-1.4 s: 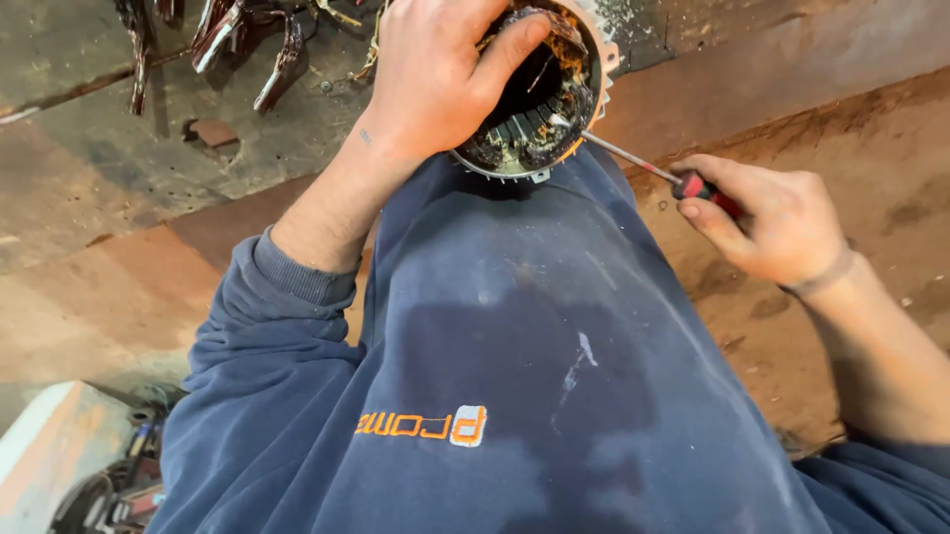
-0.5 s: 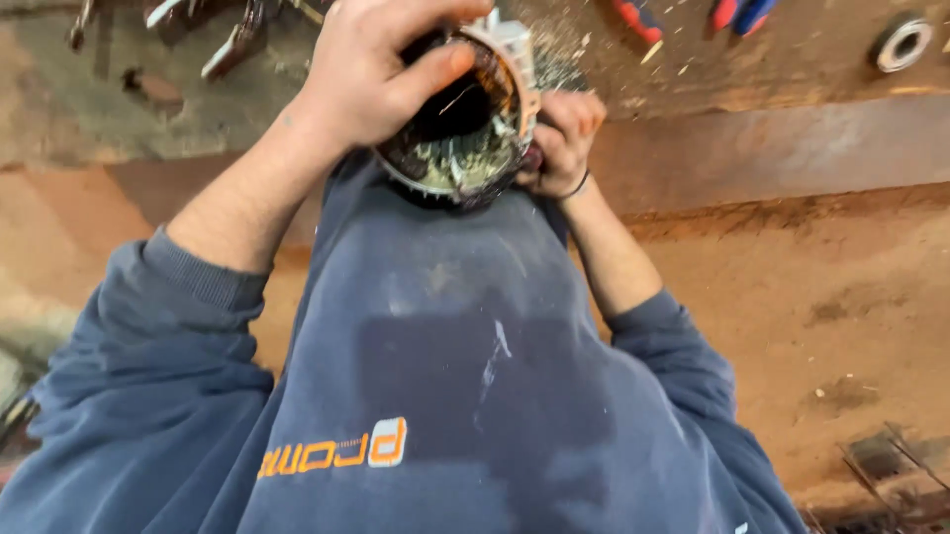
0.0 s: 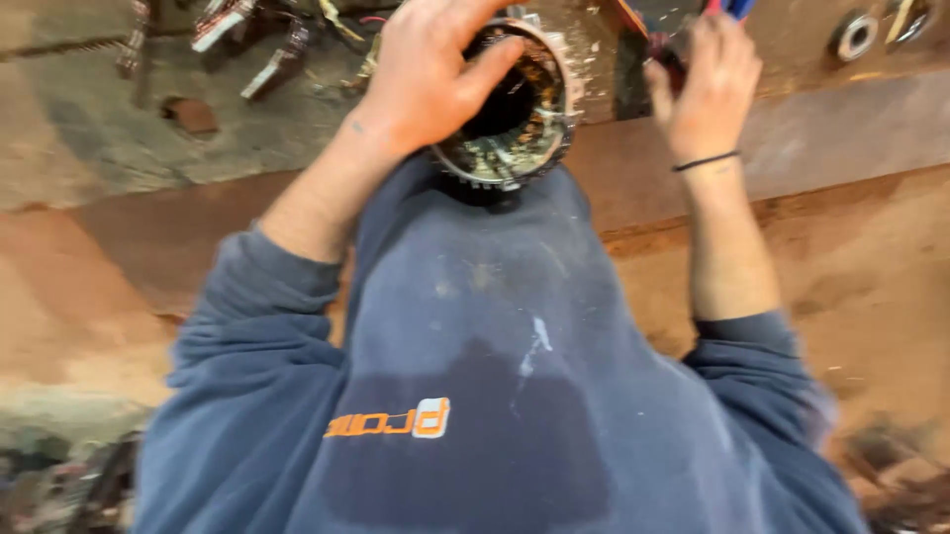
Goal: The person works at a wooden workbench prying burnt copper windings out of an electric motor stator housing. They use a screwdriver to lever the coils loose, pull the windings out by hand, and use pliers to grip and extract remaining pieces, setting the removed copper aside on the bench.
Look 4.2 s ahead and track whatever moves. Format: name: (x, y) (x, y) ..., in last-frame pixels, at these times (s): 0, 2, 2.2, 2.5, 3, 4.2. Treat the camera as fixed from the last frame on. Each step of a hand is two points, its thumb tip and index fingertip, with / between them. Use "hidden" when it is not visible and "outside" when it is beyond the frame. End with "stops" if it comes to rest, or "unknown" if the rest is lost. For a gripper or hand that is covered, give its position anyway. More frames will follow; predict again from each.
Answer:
finned motor stator housing: (497, 101) (531, 88) (528, 93) (510, 116) (467, 92) (381, 58)
red and black screwdriver: (663, 56) hidden hidden hidden hidden (574, 12)
left hand: (513, 49)/(509, 1) (446, 137)/(457, 51) (461, 176)/(474, 43) (455, 187)/(507, 35) (519, 182)/(420, 99) (593, 220)/(560, 213)

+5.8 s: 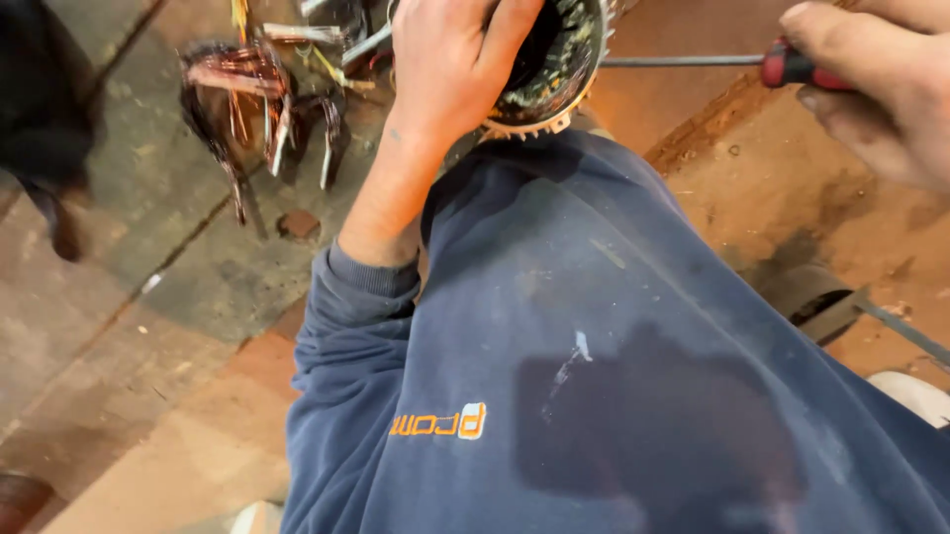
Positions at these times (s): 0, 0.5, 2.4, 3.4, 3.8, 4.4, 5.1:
finned motor stator housing: hidden (511, 63) (538, 71) (517, 58) (510, 56) (526, 34) (505, 24)
red and black screwdriver: (760, 62) (742, 78) (731, 115) (709, 131) (655, 125) (609, 121) (578, 81)
right hand: (814, 87)/(790, 24) (811, 117)/(773, 42) (772, 144)/(759, 89) (730, 150)/(739, 107) (677, 150)/(683, 109) (609, 152)/(612, 120) (563, 92)/(581, 62)

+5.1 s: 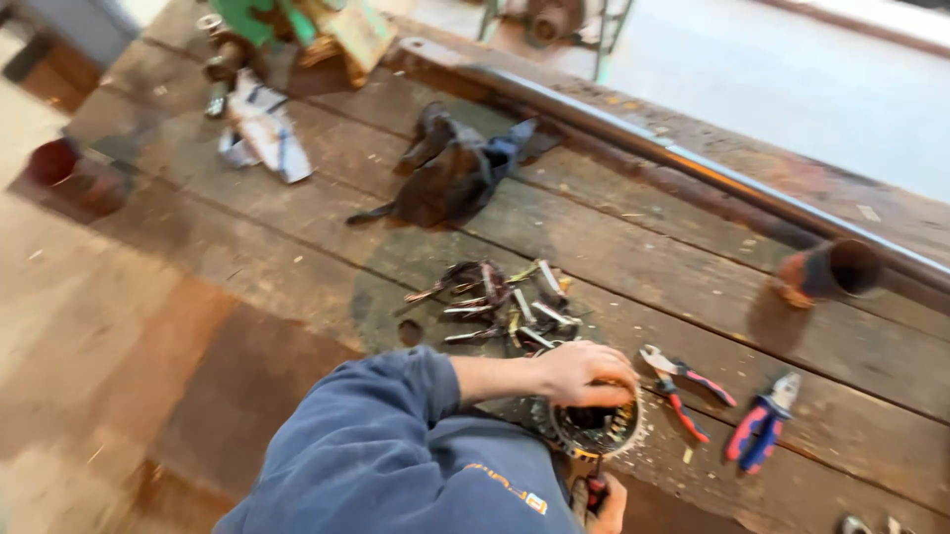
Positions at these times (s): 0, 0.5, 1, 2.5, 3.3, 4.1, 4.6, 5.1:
finned motor stator housing: (594, 412) (596, 394) (615, 397) (664, 358) (643, 314) (638, 325) (628, 318) (628, 317)
red and black screwdriver: (597, 482) (667, 473) (643, 464) (668, 365) (663, 407) (667, 387) (645, 393) (643, 378)
left hand: (621, 403)/(632, 390) (580, 435)/(640, 382) (612, 429)/(653, 376) (671, 381)/(664, 322) (635, 336)/(679, 311) (653, 321)/(652, 310) (644, 317)/(644, 305) (642, 315)/(644, 297)
right hand: (584, 478)/(606, 475) (651, 480)/(666, 483) (627, 479)/(642, 480) (672, 378)/(683, 370) (670, 418)/(674, 394) (673, 399)/(684, 374) (651, 412)/(657, 384) (650, 398)/(657, 372)

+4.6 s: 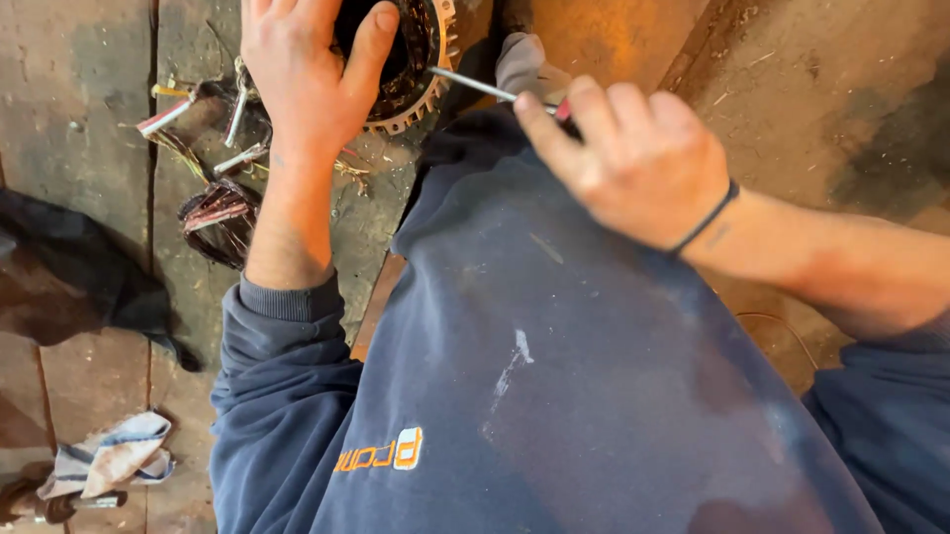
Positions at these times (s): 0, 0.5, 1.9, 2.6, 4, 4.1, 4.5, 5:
finned motor stator housing: (383, 52) (376, 62) (343, 110) outside outside outside outside outside
red and black screwdriver: (534, 104) (502, 106) (498, 97) outside outside stops
left hand: (382, 13)/outside (376, 26)/outside (344, 124)/(271, 24) (363, 66)/(304, 45) outside outside outside outside
right hand: (570, 137)/(526, 95) (546, 135)/(503, 81) (515, 122)/(477, 93) outside outside outside (388, 13)/outside (408, 2)/outside

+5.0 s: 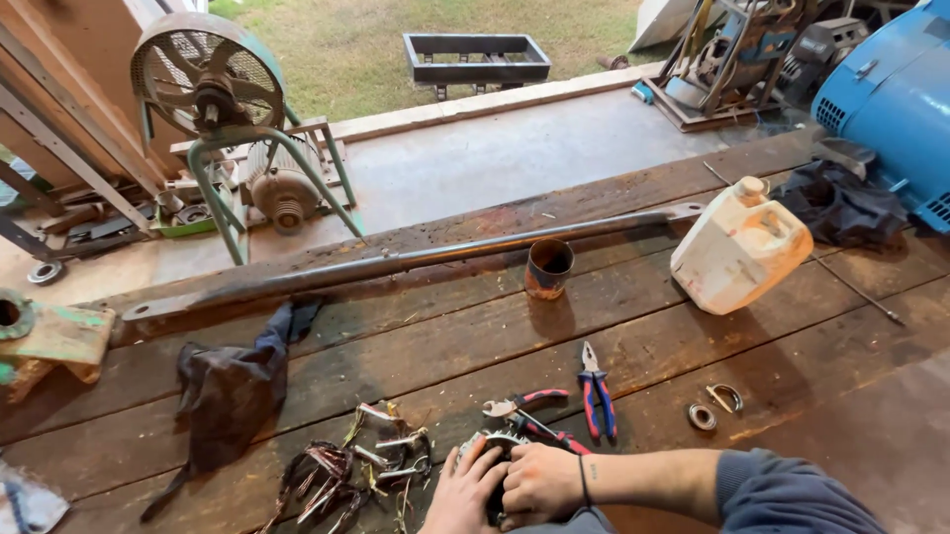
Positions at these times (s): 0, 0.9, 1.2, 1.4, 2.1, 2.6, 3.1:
finned motor stator housing: (497, 469) (524, 476) (506, 480) (486, 473) (469, 467) (475, 452) (476, 459)
burnt copper winding bundle: hidden hidden (577, 421) (589, 395) (398, 446) stops
left hand: (499, 514)/(505, 460) (567, 447)/(546, 438) (544, 457)/(525, 448) (518, 437)/(511, 437) (347, 524)/(351, 513) (453, 467)/(454, 442) (479, 500)/(478, 487)
right hand: (511, 530)/(530, 507) (541, 513)/(546, 504) (557, 462)/(565, 444) (557, 406)/(584, 391) (413, 401)/(412, 393) (517, 475)/(504, 442) (506, 490)/(501, 470)

